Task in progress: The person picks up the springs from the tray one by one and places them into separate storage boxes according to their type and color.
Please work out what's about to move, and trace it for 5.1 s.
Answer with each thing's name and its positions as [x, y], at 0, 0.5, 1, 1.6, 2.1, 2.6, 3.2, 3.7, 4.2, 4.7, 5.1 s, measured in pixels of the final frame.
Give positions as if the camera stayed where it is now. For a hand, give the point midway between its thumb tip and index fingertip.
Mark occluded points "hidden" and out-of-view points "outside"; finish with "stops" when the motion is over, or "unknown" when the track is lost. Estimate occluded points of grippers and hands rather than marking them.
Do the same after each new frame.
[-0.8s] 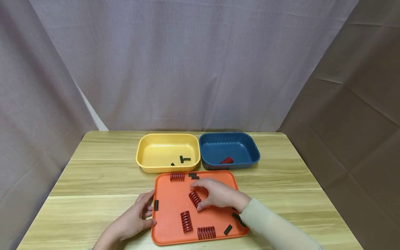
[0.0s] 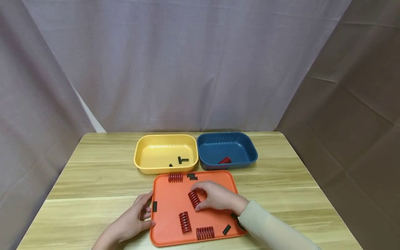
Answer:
large red spring: [194, 199] [198, 190] [208, 172] [220, 152] [224, 148] [223, 148] [217, 151] [212, 148] stops
right hand: [199, 199] [203, 189] [213, 172] [226, 152] [228, 147] [228, 148] [228, 147] [227, 151] [230, 169] [236, 186] [240, 198]

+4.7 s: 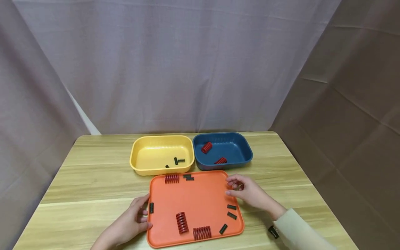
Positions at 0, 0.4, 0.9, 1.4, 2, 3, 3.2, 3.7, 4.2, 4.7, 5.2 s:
small dark green spring: [231, 207] [231, 207] [231, 206] [231, 203] [231, 196] [207, 170] [199, 166] [183, 159] [174, 155] [171, 166] hidden
right hand: [232, 186] [237, 197] [236, 202] [236, 203] [235, 196] [212, 171] [205, 168] [189, 160] [181, 155] [181, 153] unknown

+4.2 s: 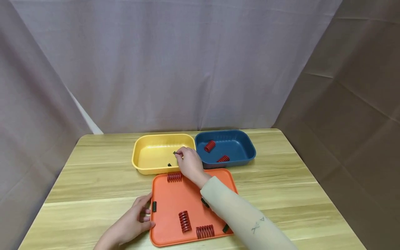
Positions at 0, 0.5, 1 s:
small dark green spring: [176, 153] [174, 165] hidden

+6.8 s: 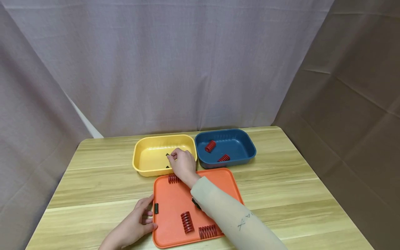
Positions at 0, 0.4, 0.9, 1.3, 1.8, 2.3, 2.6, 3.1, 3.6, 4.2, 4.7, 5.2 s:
small dark green spring: [169, 156] [166, 165] stops
large red spring: [208, 231] [208, 231] [208, 231] [208, 231] [208, 231] [208, 231] [208, 231] [207, 231] [207, 231] [207, 226] [214, 194] [225, 167]
right hand: [176, 155] [176, 153] [186, 159] [199, 176] [210, 203] [214, 221] [216, 227] [215, 229] [215, 229] [214, 225] [221, 196] [231, 169]

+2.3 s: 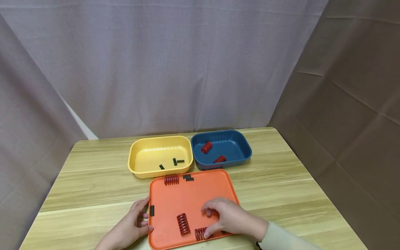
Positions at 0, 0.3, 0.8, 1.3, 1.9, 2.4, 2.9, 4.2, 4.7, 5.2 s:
large red spring: [202, 234] [202, 234] [203, 233] [203, 232] [203, 228] [210, 196] [221, 168] [231, 147] [229, 152] [230, 154]
right hand: [210, 222] [212, 229] [212, 230] [211, 231] [210, 226] [217, 197] [227, 170] [237, 148] stops

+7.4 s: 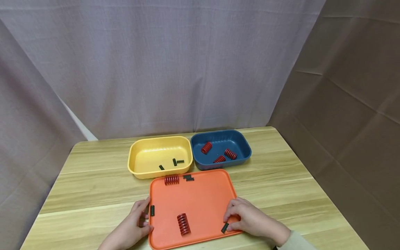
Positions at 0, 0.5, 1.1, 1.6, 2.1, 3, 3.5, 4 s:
small dark green spring: [225, 228] [223, 226] [220, 218] [215, 201] [208, 189] [189, 165] [178, 159] [172, 159]
right hand: [232, 225] [231, 225] [228, 217] [223, 202] [216, 190] [197, 167] [186, 161] [181, 161]

